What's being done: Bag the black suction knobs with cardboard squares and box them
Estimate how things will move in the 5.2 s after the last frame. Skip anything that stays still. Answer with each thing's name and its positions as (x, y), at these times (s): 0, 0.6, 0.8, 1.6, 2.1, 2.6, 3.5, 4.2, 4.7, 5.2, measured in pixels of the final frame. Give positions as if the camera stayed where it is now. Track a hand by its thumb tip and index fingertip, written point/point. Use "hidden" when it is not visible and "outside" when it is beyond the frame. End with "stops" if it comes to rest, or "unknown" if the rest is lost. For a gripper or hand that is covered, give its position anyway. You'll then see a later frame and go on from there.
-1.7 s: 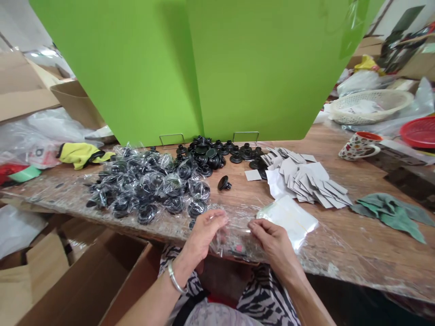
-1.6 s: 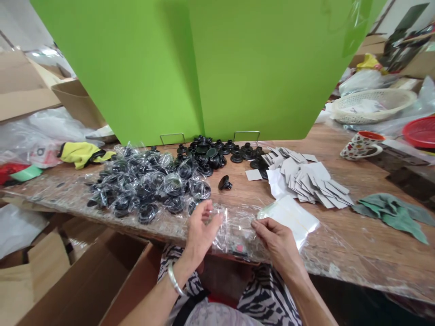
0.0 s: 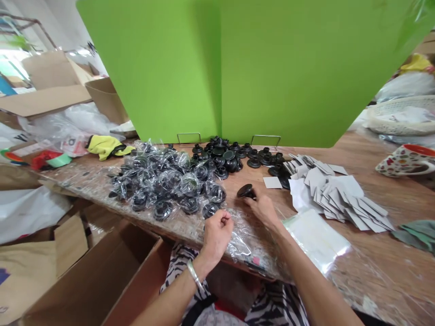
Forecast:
black suction knob: (247, 192) (284, 253) (291, 266) (265, 249) (258, 227) (191, 181) hidden hidden hidden hidden
clear plastic bag: (237, 239) (255, 253) (261, 253) (261, 252) (258, 227) (190, 182) hidden hidden hidden hidden
clear plastic bag: hidden hidden hidden hidden hidden hidden (307, 236) (254, 247) (255, 264) (272, 267)
left hand: (230, 220)/(233, 220) (252, 231)/(255, 234) (257, 231)/(260, 235) (252, 235)/(254, 240) (245, 202)/(250, 208) (194, 179)/(192, 176) (305, 266)/(309, 251) (256, 234)/(256, 231) (254, 241)/(255, 243) (280, 261)/(272, 265)
right hand: (246, 198)/(245, 192) (284, 249)/(279, 243) (297, 256)/(282, 245) (270, 250)/(269, 251) (283, 242)/(278, 242) (302, 229)/(303, 229) (320, 228)/(318, 230) (252, 253)/(240, 248) (270, 247)/(263, 252) (270, 261)/(275, 268)

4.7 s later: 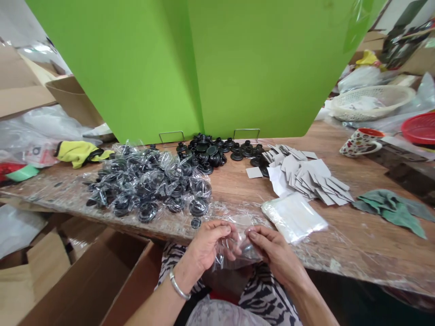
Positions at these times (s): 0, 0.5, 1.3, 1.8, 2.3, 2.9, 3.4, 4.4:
clear plastic bag: (237, 248) (252, 248) (244, 247) (238, 251) (217, 252) (221, 241) (223, 237) (220, 232)
cardboard square: (254, 172) (254, 172) (254, 172) (254, 172) (252, 170) (244, 187) hidden hidden
left hand: (234, 227)/(236, 229) (258, 241)/(252, 246) (234, 235)/(237, 243) (231, 233)/(231, 238) (212, 229)/(211, 234) (214, 226)/(214, 232) (213, 220)/(215, 228) (210, 219)/(208, 206)
right hand: (248, 230)/(244, 236) (249, 243)/(254, 249) (250, 251)/(249, 244) (237, 266)/(236, 261) (249, 180)/(249, 176) (247, 197)/(240, 197) (257, 149)/(252, 142) (218, 188)/(218, 192)

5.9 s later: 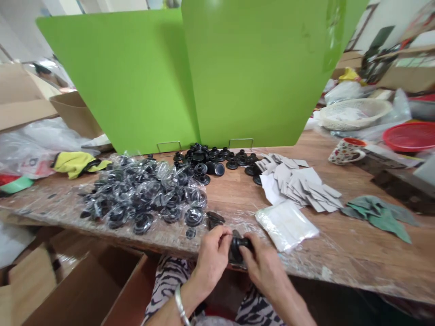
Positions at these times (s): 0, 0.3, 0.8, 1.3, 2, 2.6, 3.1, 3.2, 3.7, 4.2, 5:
clear plastic bag: (235, 252) (239, 246) (238, 246) (193, 183) (160, 215) (169, 216) hidden hidden hidden hidden hidden
black suction knob: (237, 247) (240, 244) (237, 243) (193, 180) (159, 215) (169, 216) hidden hidden hidden hidden hidden
clear plastic bag: hidden hidden hidden hidden (278, 218) (276, 211) (312, 198) (281, 225) (229, 246) (245, 249) (240, 258)
left hand: (228, 236)/(234, 239) (234, 239)/(239, 244) (228, 227)/(235, 231) (183, 174)/(190, 175) (166, 205)/(164, 209) (170, 218)/(167, 210) unknown
right hand: (245, 246)/(241, 237) (241, 247)/(240, 242) (251, 234)/(250, 244) (252, 235)/(250, 227) (279, 214)/(279, 216) (282, 208)/(280, 213) (315, 192)/(308, 199) (278, 200)/(276, 208) (247, 235)/(243, 234) (242, 239)/(246, 247) (253, 251)/(248, 248)

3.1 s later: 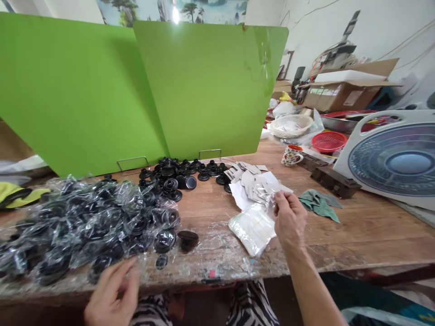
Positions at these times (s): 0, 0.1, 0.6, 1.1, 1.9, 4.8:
clear plastic bag: (271, 203) (248, 234) (203, 269) (219, 269) (215, 280) hidden
patterned mug with red inside: (292, 156) (292, 156) (292, 156) (292, 156) (292, 156) (337, 180)
right hand: (271, 197)/(268, 203) (243, 210)/(243, 218) (219, 252)/(217, 251) (215, 258)/(220, 265) (227, 268)/(222, 267) (351, 189)/(351, 191)

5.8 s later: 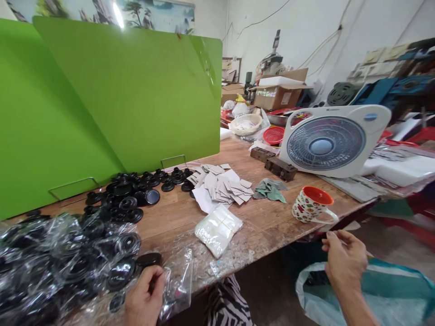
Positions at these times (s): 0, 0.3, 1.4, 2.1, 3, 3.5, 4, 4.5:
clear plastic bag: (178, 283) (195, 290) (176, 306) outside (159, 296) (172, 300) (185, 287) (186, 275)
black suction knob: (150, 197) (150, 197) (150, 197) (150, 197) (156, 202) (180, 243) (193, 281) (203, 279)
left hand: (167, 273)/(164, 276) (191, 275)/(189, 285) (181, 275)/(176, 288) (178, 295)/(175, 307) (150, 290)/(151, 298) (159, 278)/(161, 280) (180, 260)/(185, 264) (178, 251)/(181, 255)
right hand: (322, 229)/(333, 231) (202, 285)/(199, 265) outside/(171, 306) outside (150, 208)/(155, 200) (181, 247)/(177, 243) (193, 279)/(191, 270) (202, 276)/(200, 264)

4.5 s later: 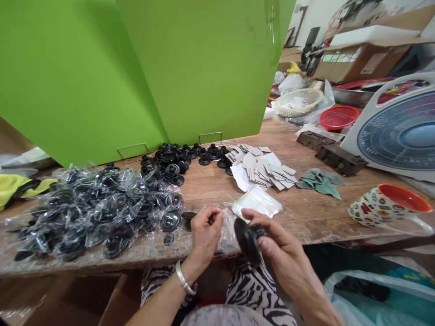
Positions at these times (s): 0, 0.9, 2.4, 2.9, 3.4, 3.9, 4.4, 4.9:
clear plastic bag: (228, 234) (230, 240) (209, 221) (102, 216) hidden hidden hidden hidden
black suction knob: (249, 240) (231, 261) (198, 220) (101, 216) hidden hidden hidden hidden
clear plastic bag: hidden hidden hidden hidden (251, 204) (254, 202) (211, 256) (215, 249)
left hand: (221, 213)/(223, 217) (229, 219)/(229, 223) (194, 212)/(196, 214) (107, 205)/(103, 206) (201, 239)/(206, 238) (250, 234)/(251, 216) (206, 225)/(216, 221) (211, 231)/(212, 234)
right hand: (254, 237)/(247, 227) (243, 264)/(237, 250) (231, 232)/(230, 232) (252, 205)/(252, 204) (256, 199)/(253, 201) (263, 189)/(259, 195) (214, 246)/(209, 249) (237, 230)/(226, 237)

